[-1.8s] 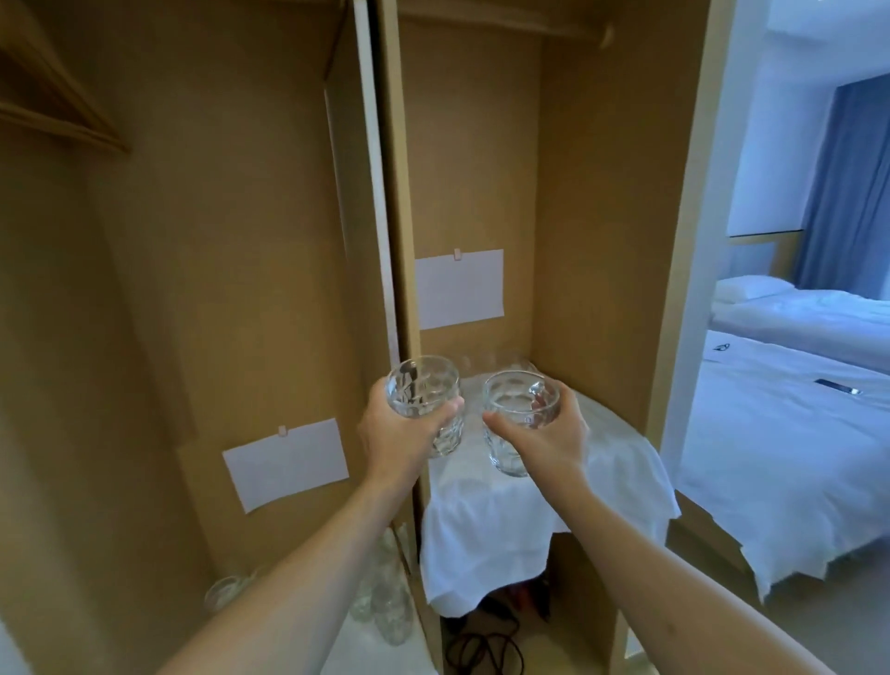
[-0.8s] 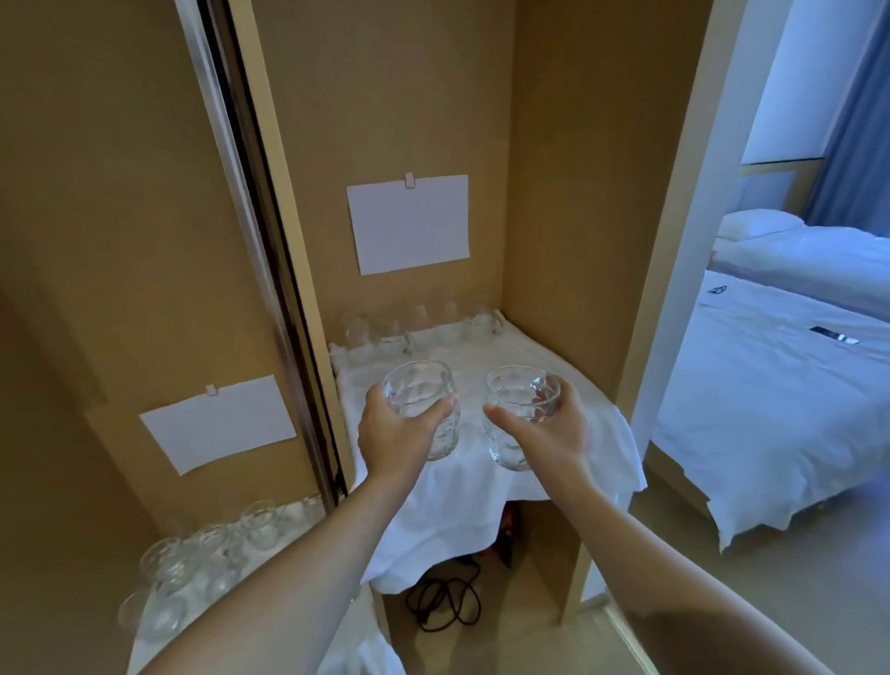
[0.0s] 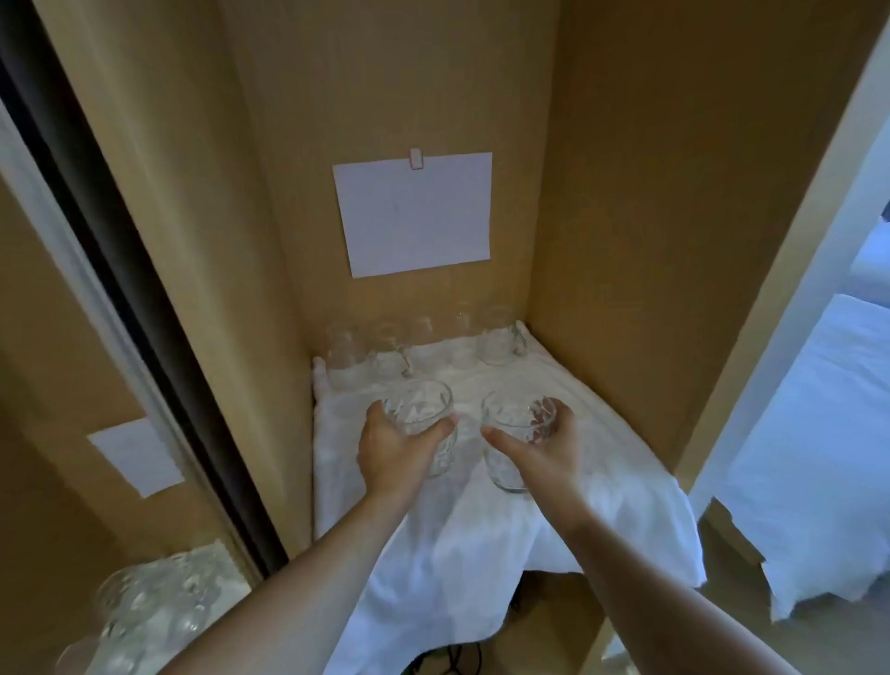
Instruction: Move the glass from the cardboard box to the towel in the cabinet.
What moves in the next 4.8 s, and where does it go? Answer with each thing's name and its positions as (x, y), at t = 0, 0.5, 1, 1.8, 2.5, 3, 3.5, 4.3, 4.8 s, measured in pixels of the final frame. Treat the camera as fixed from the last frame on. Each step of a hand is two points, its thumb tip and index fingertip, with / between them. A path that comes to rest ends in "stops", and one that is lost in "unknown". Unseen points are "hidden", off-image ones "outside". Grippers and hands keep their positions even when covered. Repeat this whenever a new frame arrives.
dimpled glass mug: (421, 423) (447, 409) (447, 411) (442, 422) (428, 382) (426, 396) (408, 397) (400, 383) (399, 382)
dimpled glass mug: (517, 437) (522, 408) (500, 397) (497, 399) (497, 399) (499, 398) (498, 398) (485, 392) (474, 385)
left hand: (456, 410)/(392, 396) (475, 402)/(412, 395) (476, 418)/(436, 402) (452, 467)/(430, 415) (426, 402)/(402, 351) (445, 400)/(435, 367) (414, 390)/(404, 355) (410, 369)/(393, 343) (409, 370)/(394, 342)
right hand: (480, 431)/(532, 401) (497, 409)/(532, 383) (477, 412)/(509, 375) (475, 423)/(510, 377) (474, 422)/(508, 380) (476, 418)/(508, 382) (475, 420)/(509, 379) (477, 427)/(493, 375) (456, 389)/(470, 367)

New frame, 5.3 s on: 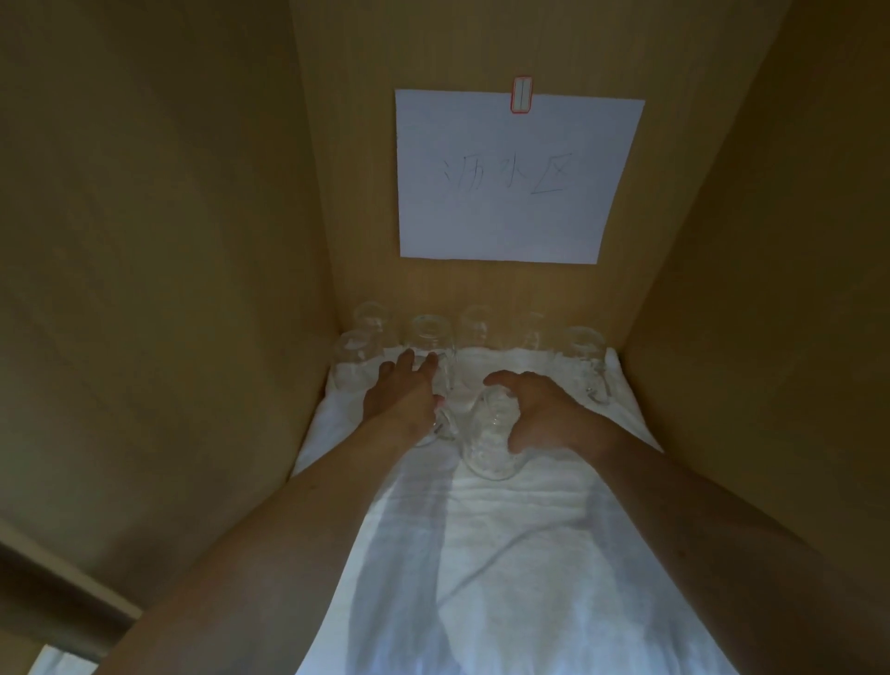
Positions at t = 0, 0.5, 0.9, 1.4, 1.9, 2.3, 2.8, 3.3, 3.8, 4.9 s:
dimpled glass mug: (495, 434) (480, 402) (479, 400) (481, 426) (481, 426) (481, 426) (481, 426) (481, 426) hidden hidden
left hand: (440, 392)/(433, 348) (431, 412)/(428, 348) (442, 407)/(430, 346) (421, 429)/(400, 367) (314, 580)/(267, 502) outside outside outside outside (62, 645)/(72, 588)
right hand: (513, 453)/(486, 379) (465, 410)/(487, 349) (466, 412)/(487, 349) (437, 455)/(444, 375) (331, 611)/(322, 493) outside/(167, 630) outside outside outside outside/(143, 611)

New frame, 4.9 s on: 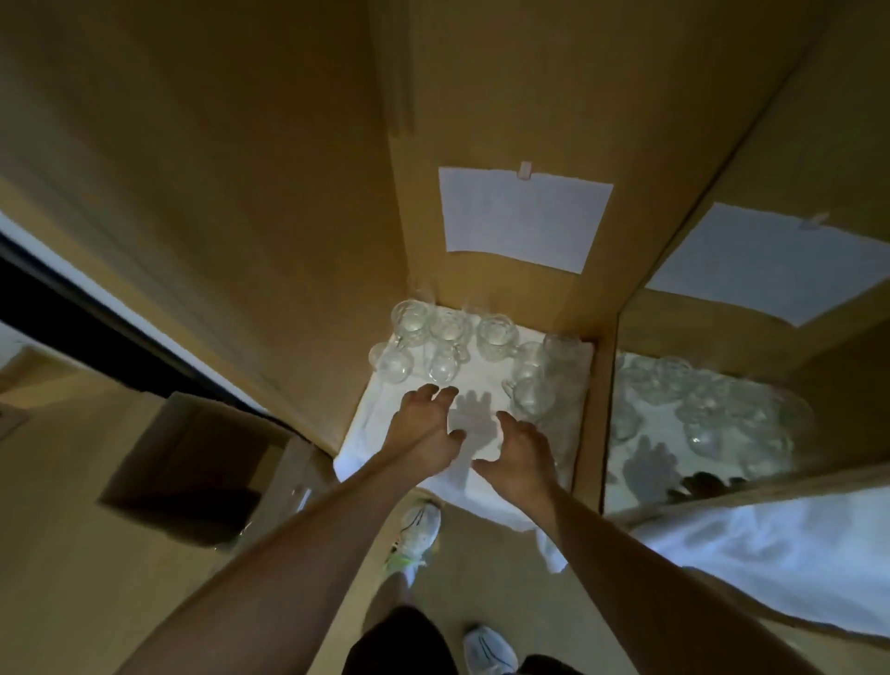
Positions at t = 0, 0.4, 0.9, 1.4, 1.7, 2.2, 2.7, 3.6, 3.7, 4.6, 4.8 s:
dimpled glass mug: (533, 395) (533, 395) (533, 395) (533, 395) (535, 397) (524, 399) (493, 378) (349, 307) (316, 307) outside hidden
dimpled glass mug: hidden (555, 441) (555, 441) (555, 441) (557, 442) (556, 449) (546, 428) (507, 345) (498, 337) outside hidden
left hand: (463, 430)/(450, 385) (482, 397)/(477, 362) (503, 411)/(497, 375) (521, 418)/(516, 371) (539, 420)/(520, 381) (526, 421)/(511, 386) (501, 406)/(478, 360) (399, 355)/(312, 285) (370, 360)/(262, 263) unknown
right hand: (466, 460)/(497, 417) (487, 442)/(530, 421) (519, 439)/(567, 444) (522, 441)/(579, 444) (524, 442)/(580, 446) (522, 449)/(573, 453) (511, 434)/(567, 428) (456, 377)/(533, 326) (442, 375)/(528, 319) outside unknown

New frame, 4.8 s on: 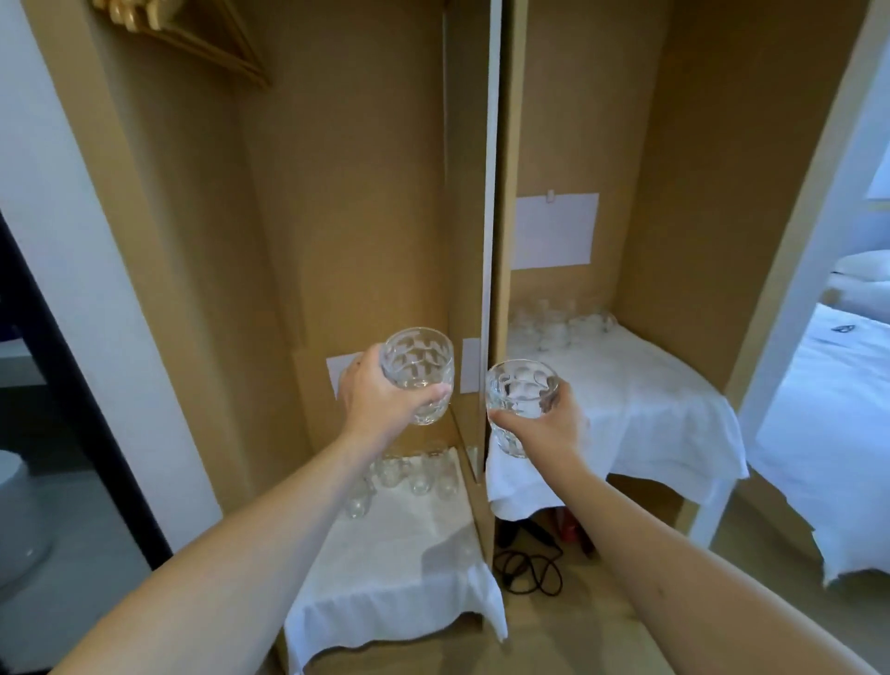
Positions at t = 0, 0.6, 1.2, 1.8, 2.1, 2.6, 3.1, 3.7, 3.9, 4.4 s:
dimpled glass mug: (417, 373) (575, 365) (622, 364) (595, 346) (590, 348) (593, 341) (587, 340) stops
dimpled glass mug: (523, 404) (665, 399) (703, 389) (660, 360) (651, 364) (643, 353) (633, 353) (618, 342) (613, 344) (596, 334)
left hand: (449, 385)/(400, 355) (611, 373)/(559, 344) (658, 366)/(596, 344) (620, 347)/(577, 333) (614, 350)/(575, 339) (618, 345)/(577, 339) (609, 347)/(572, 338) (598, 352)/(567, 338) stops
right hand: (494, 410)/(536, 387) (640, 403)/(673, 382) (684, 394)/(706, 370) (642, 361)/(669, 345) (633, 362)/(665, 350) (628, 354)/(650, 345) (622, 370)/(645, 349) (604, 339)/(613, 318) (607, 351)/(609, 321) (590, 346)/(596, 316)

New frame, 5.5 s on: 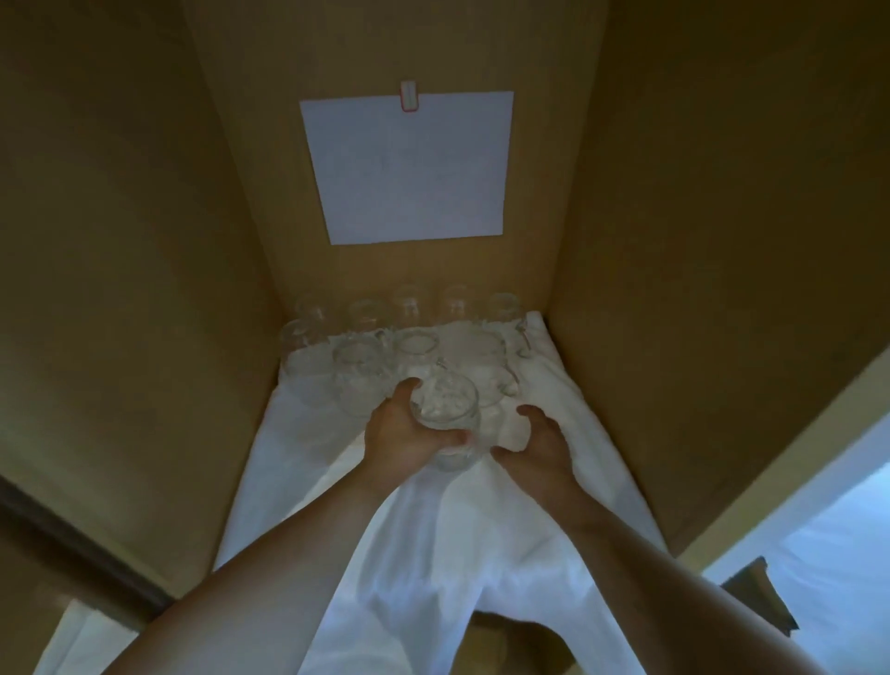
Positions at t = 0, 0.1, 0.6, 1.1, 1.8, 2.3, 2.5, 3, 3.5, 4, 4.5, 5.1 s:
dimpled glass mug: (448, 419) (461, 419) (516, 410) (557, 437) (558, 406) (549, 388) (550, 381) (532, 376) stops
left hand: (476, 434)/(422, 378) (485, 429)/(439, 382) (515, 407)/(467, 374) (494, 462)/(464, 412) (503, 396)/(492, 333) (482, 392)/(491, 343) (477, 386)/(490, 341) (473, 388)/(487, 346) (477, 395)/(486, 338) (475, 398)/(466, 338) (447, 420)/(439, 349) (406, 521)/(391, 414)
right hand: (490, 448)/(516, 409) (490, 457)/(512, 412) (508, 460)/(537, 410) (525, 451)/(566, 394) (530, 411)/(571, 368) (525, 393)/(560, 344) (525, 384)/(558, 338) (506, 383)/(541, 336) (513, 380)/(548, 328) (524, 372)/(535, 345) (467, 437)/(495, 381) (433, 548)/(473, 446)

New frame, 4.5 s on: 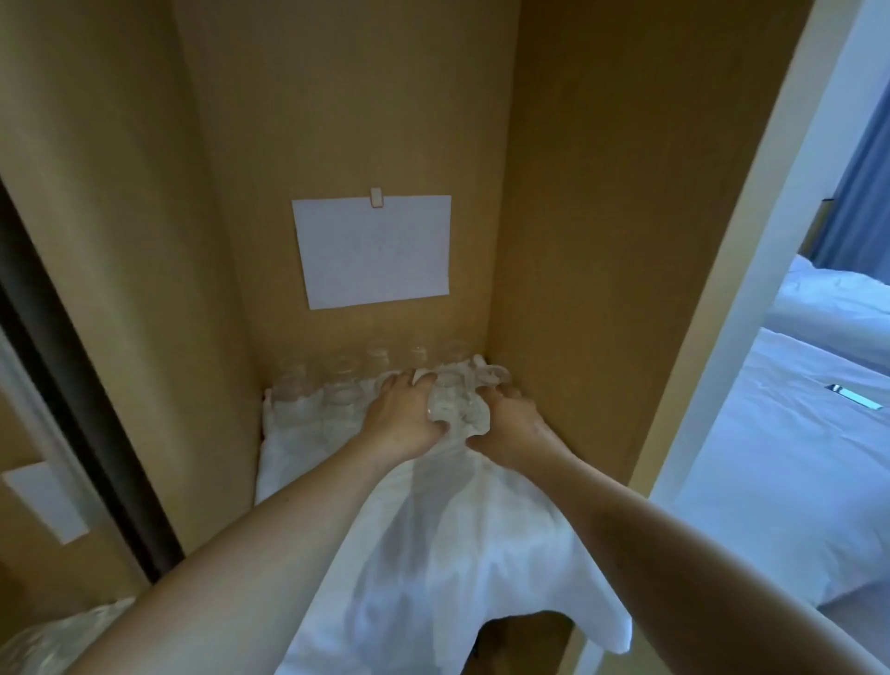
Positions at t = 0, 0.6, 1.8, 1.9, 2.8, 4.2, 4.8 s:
left hand: (448, 422)/(431, 372) (450, 474)/(423, 407) outside outside outside outside outside
right hand: (464, 432)/(474, 391) (465, 501)/(477, 429) outside outside outside outside/(112, 649) outside/(100, 655)

